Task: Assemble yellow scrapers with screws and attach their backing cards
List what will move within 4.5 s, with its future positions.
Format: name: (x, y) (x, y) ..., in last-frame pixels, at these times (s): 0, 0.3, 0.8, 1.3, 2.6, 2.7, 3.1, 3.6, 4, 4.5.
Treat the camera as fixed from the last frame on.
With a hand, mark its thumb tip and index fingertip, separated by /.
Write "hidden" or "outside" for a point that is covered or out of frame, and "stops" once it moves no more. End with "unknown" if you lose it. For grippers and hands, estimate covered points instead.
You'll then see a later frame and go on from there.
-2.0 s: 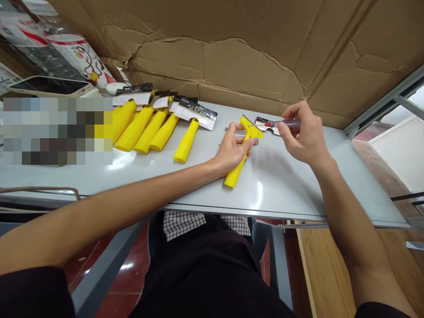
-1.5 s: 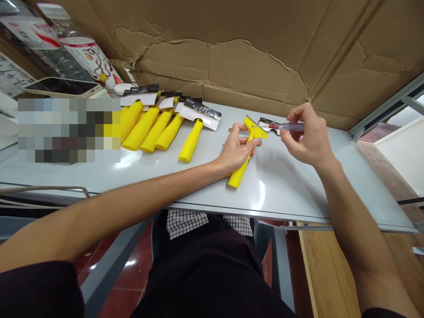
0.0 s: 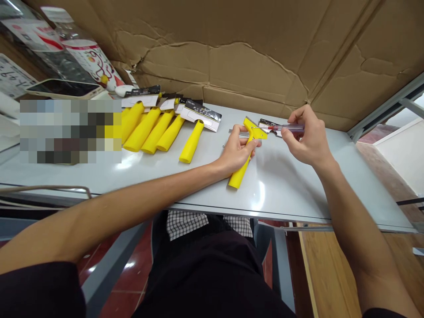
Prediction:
right hand: (274, 127)/(285, 127) (285, 115)/(292, 132) (277, 131)/(277, 123) (279, 130)/(281, 118) (282, 121)/(290, 133) (277, 126)/(285, 128) (280, 127)/(288, 127) (276, 127)/(283, 124) (285, 116)/(293, 135) (280, 122)/(287, 132)

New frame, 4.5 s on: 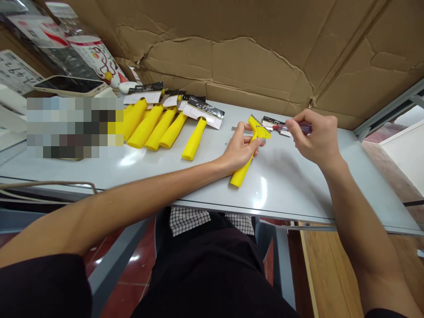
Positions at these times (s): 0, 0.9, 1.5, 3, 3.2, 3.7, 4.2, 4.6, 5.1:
yellow scraper: (249, 152) (249, 152) (250, 154) (237, 138) (240, 131) (241, 137) (242, 142) (238, 128) (240, 126)
purple-handled screwdriver: (287, 128) (286, 126) (289, 125) (285, 146) stops
black and white backing card: (276, 125) (276, 125) (276, 125) (276, 125) (276, 125) (276, 125) (278, 125) (281, 113) (278, 112)
left hand: (262, 140)/(254, 132) (260, 139)/(252, 133) (263, 144)/(254, 136) (250, 129)/(245, 122) (250, 122)/(247, 116) (250, 122)/(248, 125) (252, 127)/(252, 131) (245, 109)/(246, 113) (237, 108)/(238, 109)
right hand: (285, 120)/(291, 130) (282, 126)/(289, 129) (284, 128)/(287, 128) (285, 149)/(282, 147) (281, 146)/(279, 145) (278, 136)/(282, 140) (280, 133)/(288, 127) (286, 125)/(295, 109) (281, 123)/(296, 98)

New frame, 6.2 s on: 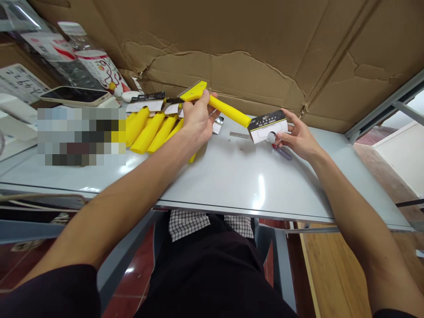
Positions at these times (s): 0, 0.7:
black and white backing card: (268, 126) (253, 140)
left hand: (212, 82)/(205, 84) (219, 84)/(217, 92)
right hand: (275, 136)/(278, 109) (270, 135)/(268, 127)

